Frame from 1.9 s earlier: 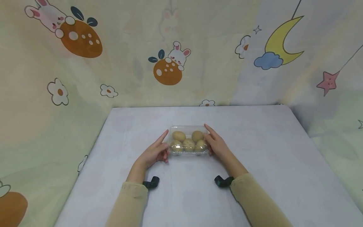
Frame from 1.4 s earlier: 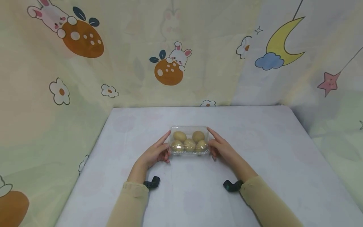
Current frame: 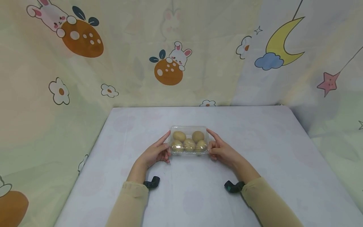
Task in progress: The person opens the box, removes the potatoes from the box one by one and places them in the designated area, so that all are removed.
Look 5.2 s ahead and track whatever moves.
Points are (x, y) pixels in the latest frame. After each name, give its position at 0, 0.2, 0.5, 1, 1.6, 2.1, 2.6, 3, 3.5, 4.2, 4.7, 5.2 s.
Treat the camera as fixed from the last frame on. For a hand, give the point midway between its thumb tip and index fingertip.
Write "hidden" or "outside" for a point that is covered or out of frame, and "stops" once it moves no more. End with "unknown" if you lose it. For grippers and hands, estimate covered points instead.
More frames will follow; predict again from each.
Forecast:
clear plastic clamshell box: (189, 140) (189, 140) (189, 140) (189, 140) (189, 140) (188, 139) (188, 136) stops
right hand: (209, 141) (209, 141) (207, 140) (208, 138) (208, 139) (208, 133) (207, 119) (206, 111) (206, 108) (208, 111) (207, 115) (207, 115)

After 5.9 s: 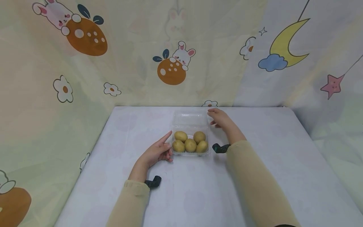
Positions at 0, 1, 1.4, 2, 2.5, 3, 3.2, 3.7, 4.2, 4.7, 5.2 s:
right hand: (210, 112) (190, 132) (185, 135) (187, 133) (183, 135) (179, 135) stops

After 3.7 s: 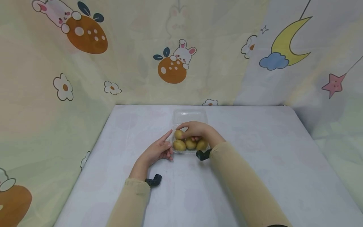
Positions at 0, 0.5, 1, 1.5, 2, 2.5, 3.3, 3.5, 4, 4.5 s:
small yellow potato: (179, 134) (179, 135) (179, 134) (180, 134) (185, 129) (196, 125) (218, 128) (221, 132) stops
right hand: (179, 134) (179, 135) (179, 134) (180, 134) (185, 129) (198, 125) (221, 128) (223, 130) (225, 131) (225, 132)

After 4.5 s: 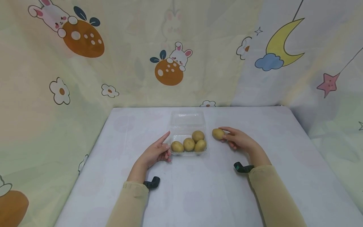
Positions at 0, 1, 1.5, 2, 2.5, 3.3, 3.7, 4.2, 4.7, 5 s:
right hand: (223, 133) (224, 134) (224, 134) (225, 134) (225, 133) (226, 132) (223, 134) (209, 137) (203, 139) (198, 141)

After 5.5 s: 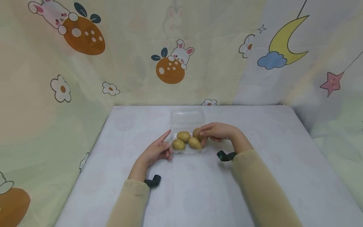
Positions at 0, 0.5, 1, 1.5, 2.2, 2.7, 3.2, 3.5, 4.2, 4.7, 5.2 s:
right hand: (200, 135) (194, 137) (197, 133) (194, 131) (185, 132) (182, 134) stops

